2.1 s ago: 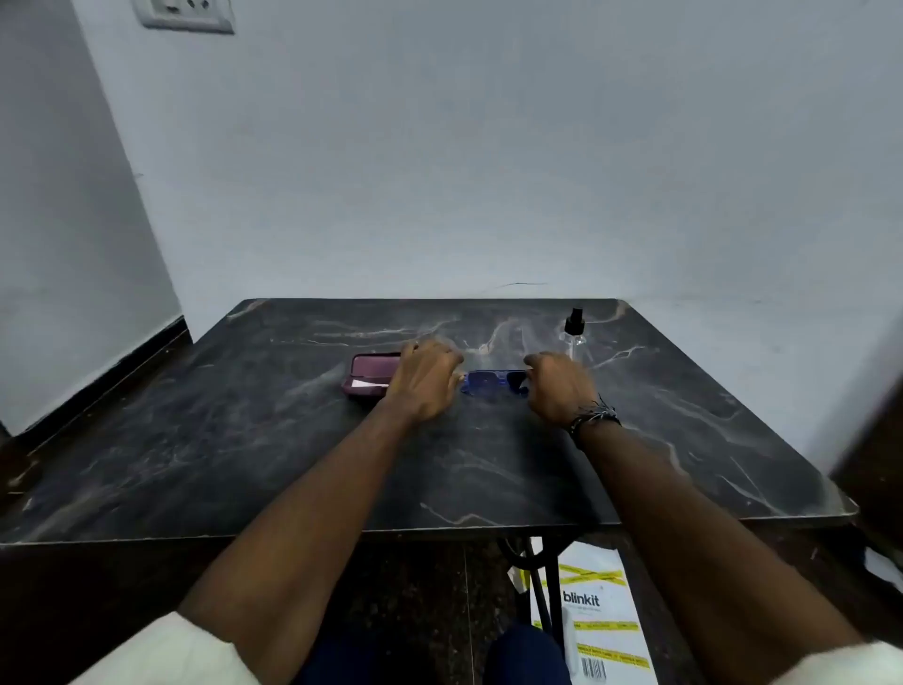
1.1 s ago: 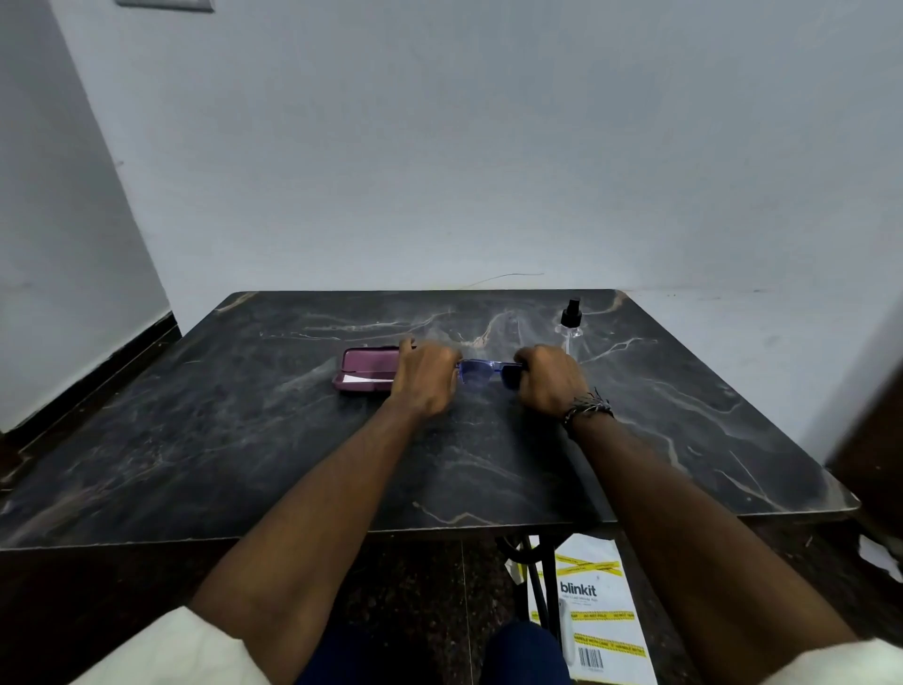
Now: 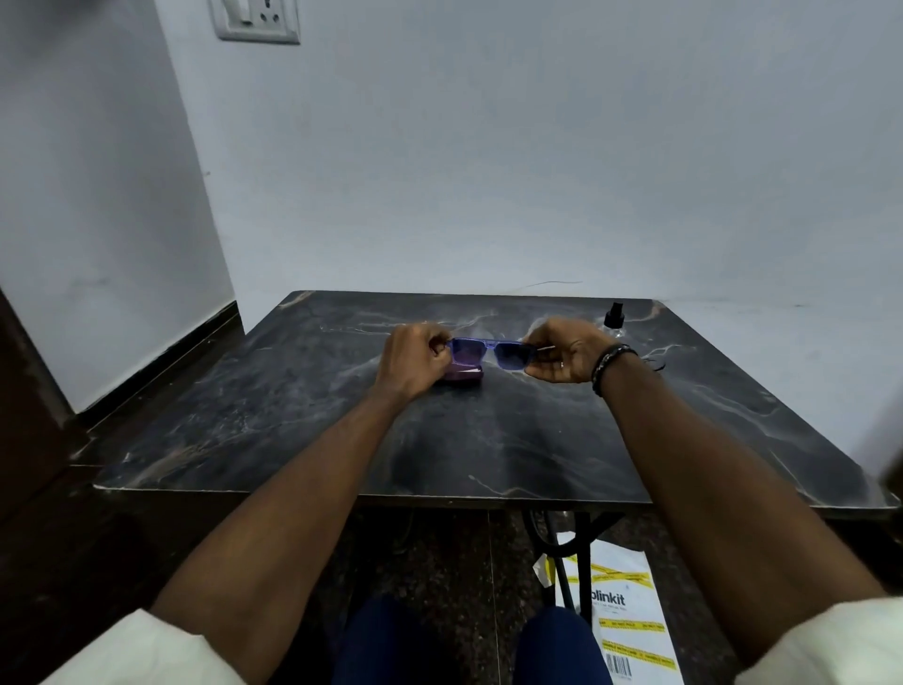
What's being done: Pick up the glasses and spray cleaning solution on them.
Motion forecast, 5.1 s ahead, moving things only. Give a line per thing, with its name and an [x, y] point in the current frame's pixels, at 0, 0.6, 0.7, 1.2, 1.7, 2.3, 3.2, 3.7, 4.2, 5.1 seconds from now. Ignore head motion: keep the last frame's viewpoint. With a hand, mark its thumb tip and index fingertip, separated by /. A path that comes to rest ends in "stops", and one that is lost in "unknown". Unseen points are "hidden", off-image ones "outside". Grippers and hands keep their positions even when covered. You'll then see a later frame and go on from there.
left hand: [439, 352]/[448, 339] [446, 353]/[453, 344] [448, 352]/[455, 345] [451, 353]/[455, 344] [448, 354]/[453, 346] [470, 337]/[465, 350] [470, 344]/[471, 360] [461, 341]/[462, 357] [453, 335]/[454, 355] [461, 345]/[458, 355]

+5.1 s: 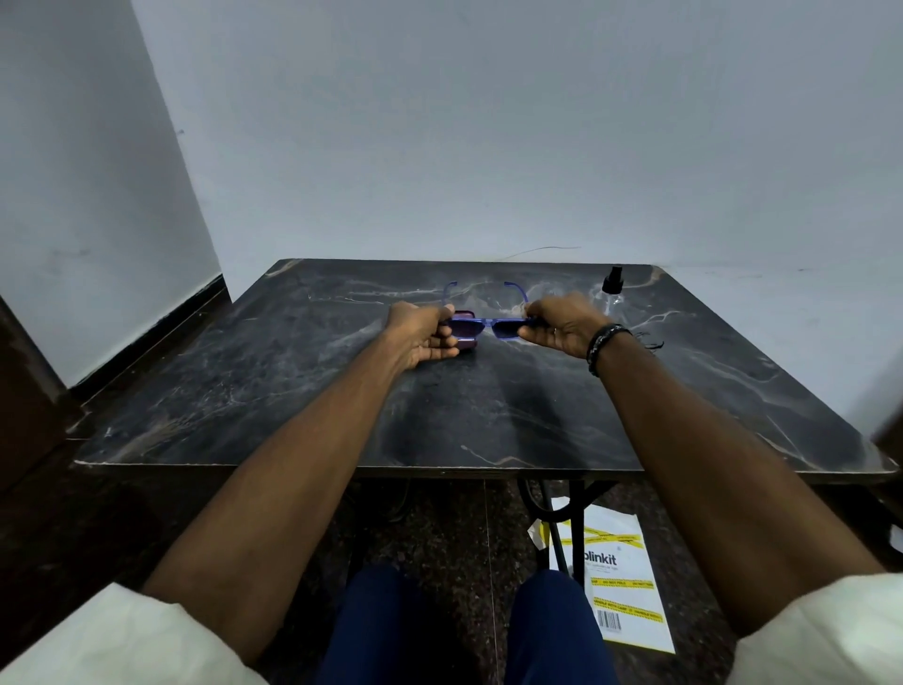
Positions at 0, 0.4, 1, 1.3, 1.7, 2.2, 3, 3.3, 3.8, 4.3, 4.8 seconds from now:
blue-framed sunglasses: [488, 325] [491, 322] [507, 314] [517, 314] [520, 313] [509, 306] [487, 311] [493, 315] stops
clear spray bottle with black nozzle: [610, 298] [610, 298] [610, 298] [607, 302] [607, 298] [588, 278] [566, 301] [560, 307] [550, 323] [547, 321] [540, 319]
left hand: [453, 313]/[450, 323] [455, 302]/[454, 316] [471, 298]/[469, 313] [482, 298]/[480, 313] [484, 298]/[484, 313] [472, 292]/[473, 309] [449, 296]/[454, 312] [452, 293]/[459, 310] [461, 286]/[464, 295] [463, 290]/[461, 295] [466, 293]/[463, 296]
right hand: [528, 313]/[526, 317] [533, 307]/[532, 313] [630, 283]/[640, 284] [584, 306]/[603, 293] [582, 314]/[599, 294] [551, 290]/[578, 287] [534, 316]/[563, 255] [544, 331]/[547, 265] [534, 344]/[521, 298] [541, 343]/[523, 299] [542, 339]/[525, 297]

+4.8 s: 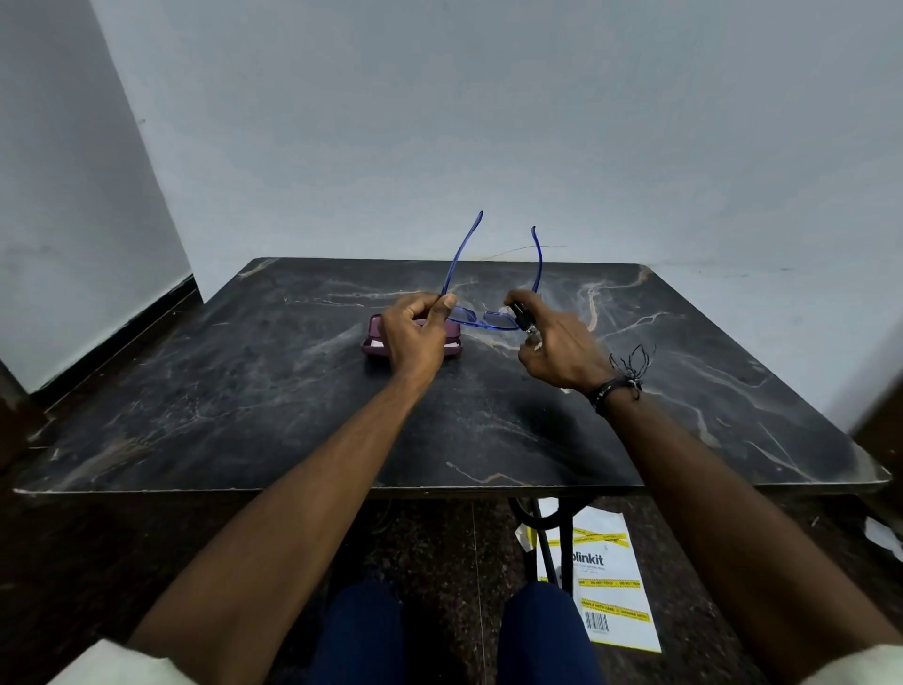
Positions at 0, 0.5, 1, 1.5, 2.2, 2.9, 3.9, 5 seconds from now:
blue-framed sunglasses: [481, 319] [484, 321] [487, 319] [486, 319] [472, 319] [472, 320] [508, 284] [508, 290]
clear spray bottle with black nozzle: [531, 333] [530, 329] [532, 328] [529, 328] [477, 326] [486, 327] [504, 317] [550, 300]
left hand: [451, 298]/[447, 301] [452, 301]/[447, 302] [457, 300]/[449, 301] [458, 300]/[450, 301] [458, 305]/[453, 305] [458, 306]/[452, 306] [471, 273]/[477, 302] [476, 282]/[478, 312]
right hand: [531, 346]/[512, 302] [533, 343]/[513, 296] [539, 340]/[521, 301] [539, 338]/[519, 298] [485, 337]/[466, 301] [494, 344]/[476, 301] [511, 331]/[494, 284] [559, 321]/[548, 278]

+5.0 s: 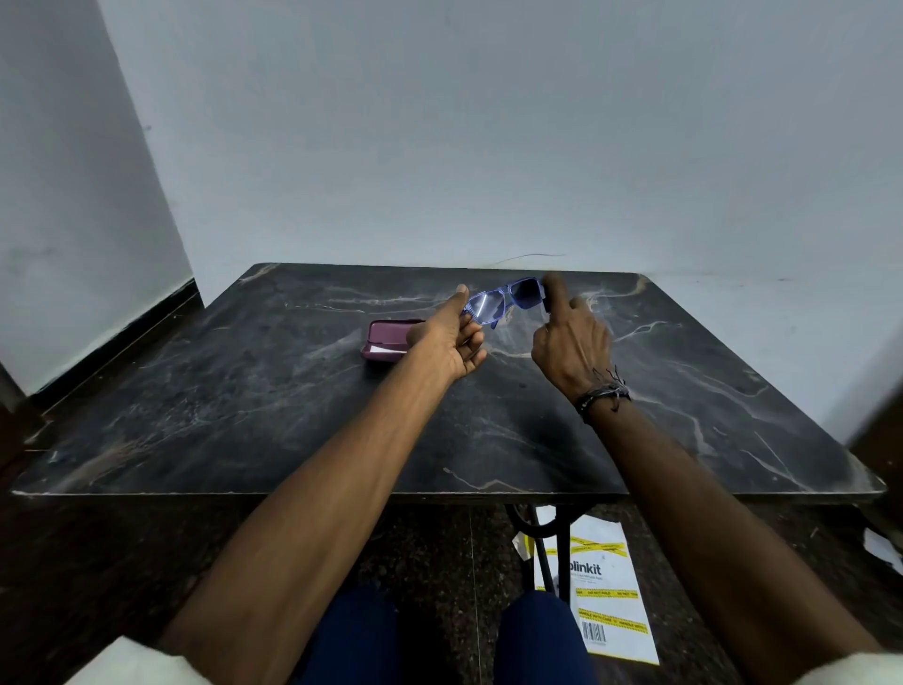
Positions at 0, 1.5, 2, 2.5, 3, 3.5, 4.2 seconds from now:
clear spray bottle with black nozzle: [547, 308] [501, 324] [503, 326] [532, 320] [555, 327] stops
right hand: [557, 329]/[546, 286] [512, 342]/[496, 298] [518, 346]/[500, 300] [519, 326]/[537, 260] [540, 336]/[546, 282] [544, 331]/[552, 279] [554, 327]/[555, 279]

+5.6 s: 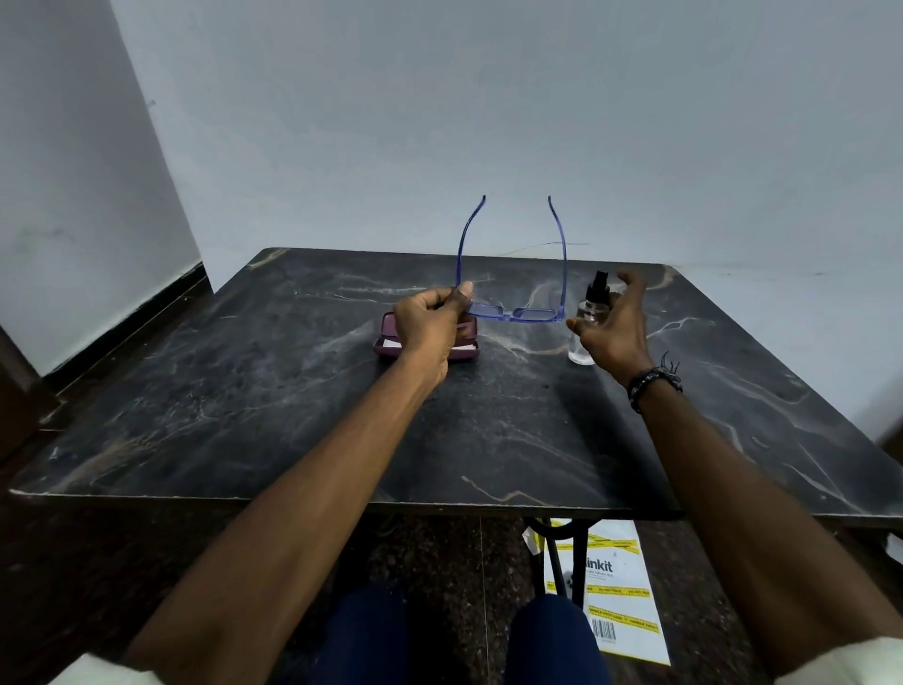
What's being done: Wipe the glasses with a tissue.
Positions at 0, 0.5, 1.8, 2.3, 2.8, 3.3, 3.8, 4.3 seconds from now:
blue-framed sunglasses: [508, 311] [500, 308] [364, 296] [359, 302] [354, 294] [373, 288] [425, 290] [466, 335]
white tissue: [392, 345] [392, 345] [392, 345] [388, 341] [370, 336] [428, 307] [466, 316] [537, 230]
left hand: [468, 289]/[465, 297] [458, 291]/[453, 297] [319, 290]/[325, 310] [316, 299]/[321, 318] [311, 295]/[315, 318] [333, 289]/[337, 313] [388, 289]/[380, 308] [428, 318]/[422, 331]
right hand: [567, 324]/[615, 272] [563, 326]/[617, 280] [397, 338]/[398, 335] [400, 346]/[394, 344] [397, 331]/[408, 339] [476, 290]/[456, 290] [488, 308]/[486, 296] [552, 217]/[552, 218]

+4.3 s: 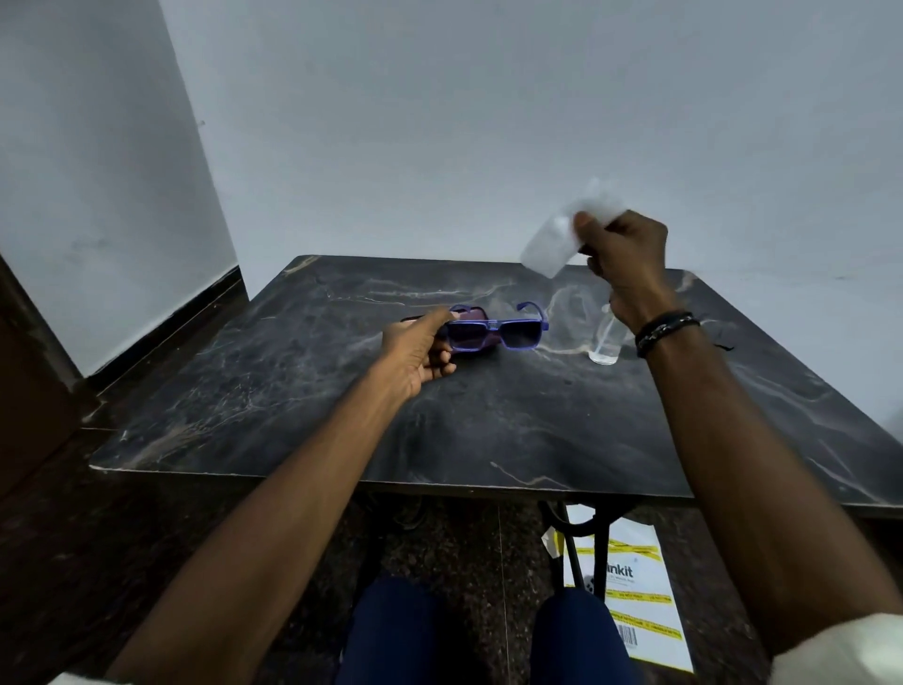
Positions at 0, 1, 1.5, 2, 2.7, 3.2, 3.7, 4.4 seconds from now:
blue-framed sunglasses: [494, 332] [491, 334] [497, 333] [501, 335] [495, 325] [502, 319] [509, 321] [497, 306]
white tissue: [567, 230] [519, 350] [523, 353] [532, 352] [519, 335] [528, 331] [538, 315] [523, 285]
left hand: [458, 316]/[453, 328] [452, 316]/[448, 331] [457, 318]/[455, 331] [459, 317]/[457, 332] [455, 311]/[454, 325] [450, 304]/[461, 321] [464, 313]/[475, 317] [461, 286]/[464, 296]
right hand: [576, 222]/[576, 222] [517, 334]/[512, 317] [522, 347]/[522, 336] [523, 356]/[527, 342] [515, 332]/[520, 330] [520, 333]/[528, 327] [531, 321]/[529, 324] [520, 314]/[516, 315]

